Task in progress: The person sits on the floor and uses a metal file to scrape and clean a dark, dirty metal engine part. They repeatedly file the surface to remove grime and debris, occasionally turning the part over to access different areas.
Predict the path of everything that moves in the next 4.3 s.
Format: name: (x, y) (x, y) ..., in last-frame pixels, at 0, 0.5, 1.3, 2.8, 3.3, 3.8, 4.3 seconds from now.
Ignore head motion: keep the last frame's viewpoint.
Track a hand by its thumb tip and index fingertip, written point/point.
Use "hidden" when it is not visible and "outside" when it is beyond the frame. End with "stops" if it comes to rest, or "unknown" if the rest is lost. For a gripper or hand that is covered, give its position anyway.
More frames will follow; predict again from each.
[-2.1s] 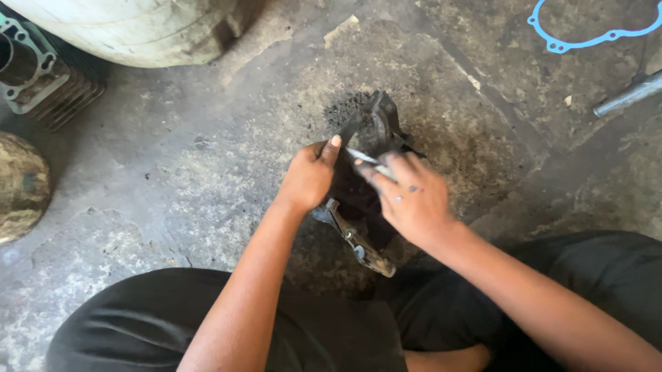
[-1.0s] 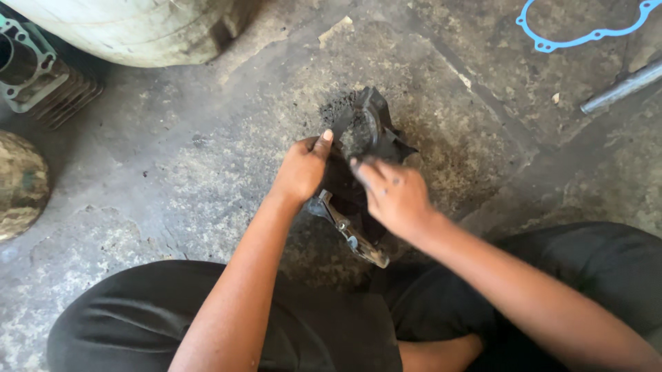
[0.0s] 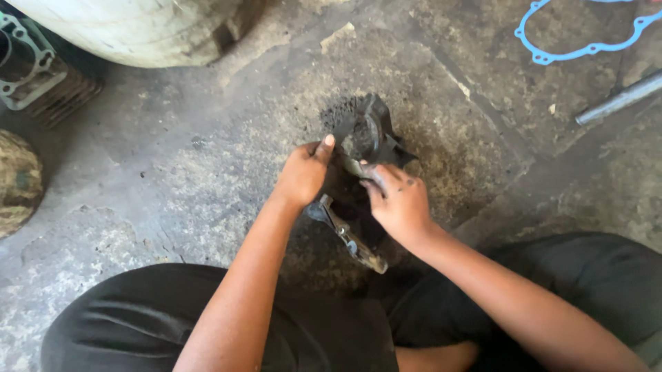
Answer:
dark grimy engine cover: (352, 184) (353, 184) (355, 185) (367, 163) (375, 165) (377, 174) (375, 173)
flat metal file: (363, 172) (365, 166) (367, 172) (377, 181) (352, 197) (348, 206) (361, 193)
left hand: (329, 140)/(328, 157) (329, 140)/(327, 156) (328, 143)/(326, 159) (330, 131)/(332, 138) (334, 133)/(338, 137) (343, 139)/(344, 149) (343, 137)/(344, 146)
right hand: (367, 192)/(359, 174) (361, 195)/(357, 177) (364, 192)/(358, 176) (375, 196)/(378, 176) (354, 207)/(353, 191) (353, 209)/(351, 200) (362, 199)/(368, 194)

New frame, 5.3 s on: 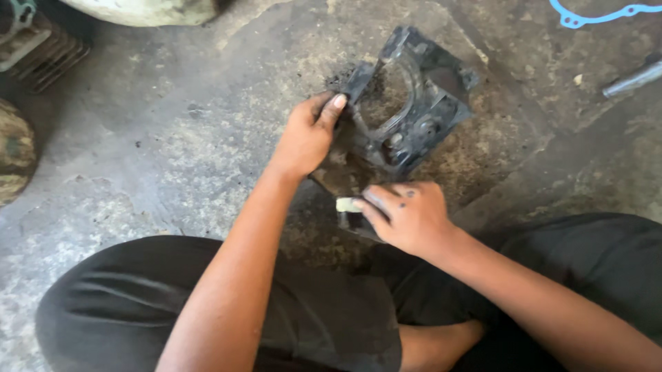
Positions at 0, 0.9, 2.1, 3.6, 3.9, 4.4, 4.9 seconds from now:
flat metal file: (361, 207) (370, 194) (366, 194) (361, 193) (364, 188) stops
left hand: (344, 99)/(343, 111) (345, 101)/(344, 111) (351, 105)/(345, 115) (360, 109)/(352, 115) (359, 109)/(352, 114) (356, 105)/(348, 115) (353, 102)/(348, 109)
right hand: (362, 196)/(373, 191) (393, 215)/(361, 191) (380, 206)/(365, 196) (380, 202)/(362, 193) (376, 201)/(362, 189) (377, 200)/(364, 189) (378, 195)/(363, 184)

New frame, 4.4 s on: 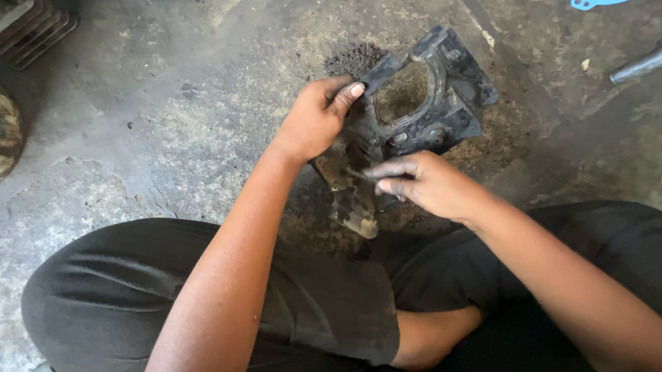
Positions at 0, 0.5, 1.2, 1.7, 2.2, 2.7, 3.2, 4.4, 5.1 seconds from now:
dark grimy engine cover: (389, 134) (387, 131) (387, 131) (388, 130) (386, 128) (385, 128) (387, 126) (387, 125) (383, 121)
flat metal file: (370, 178) (372, 173) (367, 177) (367, 172) (369, 172) (368, 186) (361, 187) (369, 173) (393, 160)
left hand: (361, 89)/(352, 100) (358, 85)/(353, 94) (358, 87)/(353, 96) (357, 85)/(352, 95) (356, 85)/(351, 95) (352, 82)/(350, 93) (351, 81)/(349, 87) (348, 81)/(346, 88) (345, 74)/(340, 86)
right hand: (381, 188)/(367, 177) (382, 183)/(367, 172) (380, 183)/(365, 174) (379, 179)/(365, 170) (380, 180)/(364, 171) (382, 191)/(366, 179) (379, 195)/(370, 185) (395, 187)/(380, 170) (402, 175)/(394, 159)

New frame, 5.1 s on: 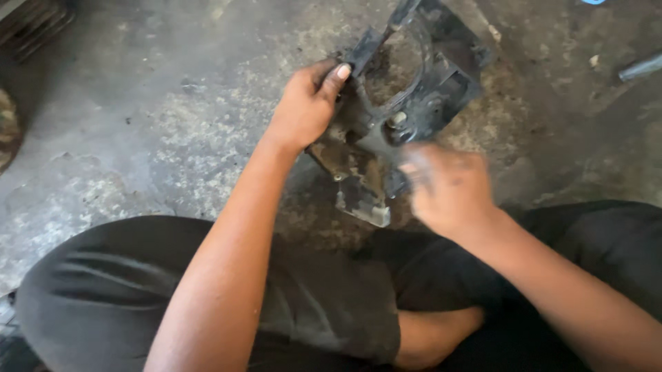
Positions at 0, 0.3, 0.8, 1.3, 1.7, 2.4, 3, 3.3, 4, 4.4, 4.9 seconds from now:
dark grimy engine cover: (386, 117) (387, 110) (382, 108) (385, 105) (382, 99) (382, 102) (382, 106) (379, 102) (388, 108) stops
flat metal file: (395, 156) (389, 158) (381, 161) (381, 156) (382, 152) (376, 161) (385, 149) (394, 145) (377, 166) (366, 165) (367, 168)
right hand: (405, 171)/(397, 155) (398, 174)/(392, 158) (394, 198)/(379, 159) (394, 194)/(379, 159) (402, 191)/(393, 161) (401, 179)/(395, 163) (406, 159)/(404, 149) (416, 164)/(392, 136) (393, 178)/(372, 162) (383, 178)/(363, 163) (393, 179)/(366, 165)

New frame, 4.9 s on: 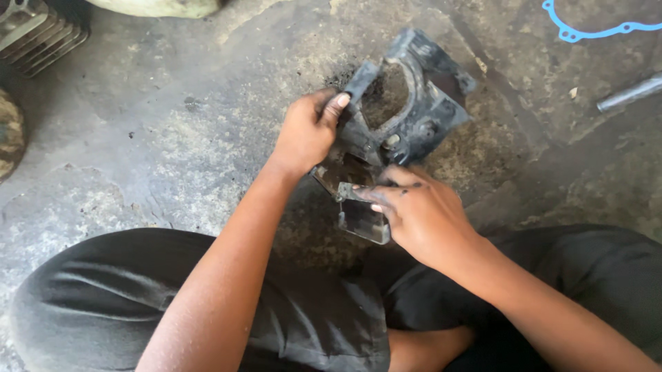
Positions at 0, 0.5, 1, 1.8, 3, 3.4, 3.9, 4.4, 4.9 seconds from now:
dark grimy engine cover: (382, 136) (380, 126) (393, 150) (391, 151) (390, 131) (386, 126) (395, 137) stops
flat metal file: (362, 194) (356, 181) (360, 189) (363, 198) (364, 192) (379, 167) (366, 187) (372, 187) (373, 190)
left hand: (345, 99)/(338, 109) (339, 91)/(332, 104) (366, 103)/(356, 96) (366, 108)/(359, 106) (349, 92)/(338, 104) (351, 86)/(341, 100) (363, 97)/(353, 104) (368, 100)/(358, 105) (363, 94)/(355, 99)
right hand: (388, 207)/(361, 191) (363, 193)/(348, 174) (388, 204)/(364, 193) (380, 211)/(366, 199) (378, 206)/(361, 188) (389, 185)/(379, 167) (380, 203)/(373, 192) (385, 210)/(380, 196) (378, 214)/(372, 197)

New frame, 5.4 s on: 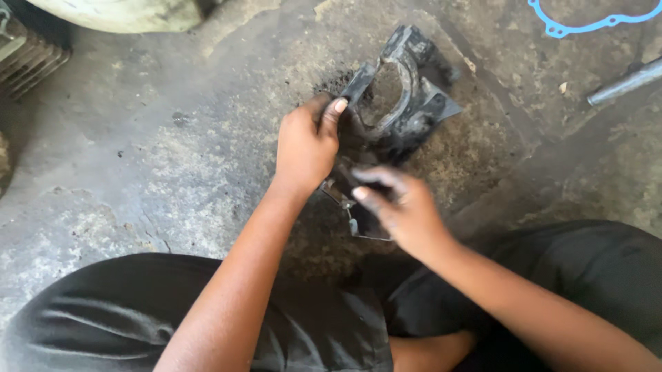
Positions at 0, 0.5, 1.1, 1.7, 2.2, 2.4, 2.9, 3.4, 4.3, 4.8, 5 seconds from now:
dark grimy engine cover: (379, 133) (383, 150) (378, 141) (381, 152) (385, 150) (388, 152) (382, 147) (385, 163) stops
flat metal file: (366, 184) (363, 204) (366, 208) (381, 182) (369, 208) (373, 209) (370, 202) (355, 204) (361, 195) (367, 193) (368, 204)
left hand: (342, 101)/(333, 114) (344, 113)/(333, 128) (335, 108)/(327, 121) (344, 115)/(334, 129) (350, 110)/(338, 125) (355, 116)/(345, 123) (344, 108)/(336, 112) (356, 123)/(348, 126) (356, 124)/(345, 122) (357, 122)/(347, 126) (353, 121)/(343, 127)
right hand: (359, 194)/(356, 176) (371, 224)/(360, 207) (375, 225)/(367, 210) (385, 201)/(381, 180) (378, 223)/(378, 208) (383, 228)/(377, 212) (359, 213)/(354, 196) (359, 209)/(354, 200) (364, 197)/(357, 202) (365, 189)/(360, 199) (371, 215)/(364, 198)

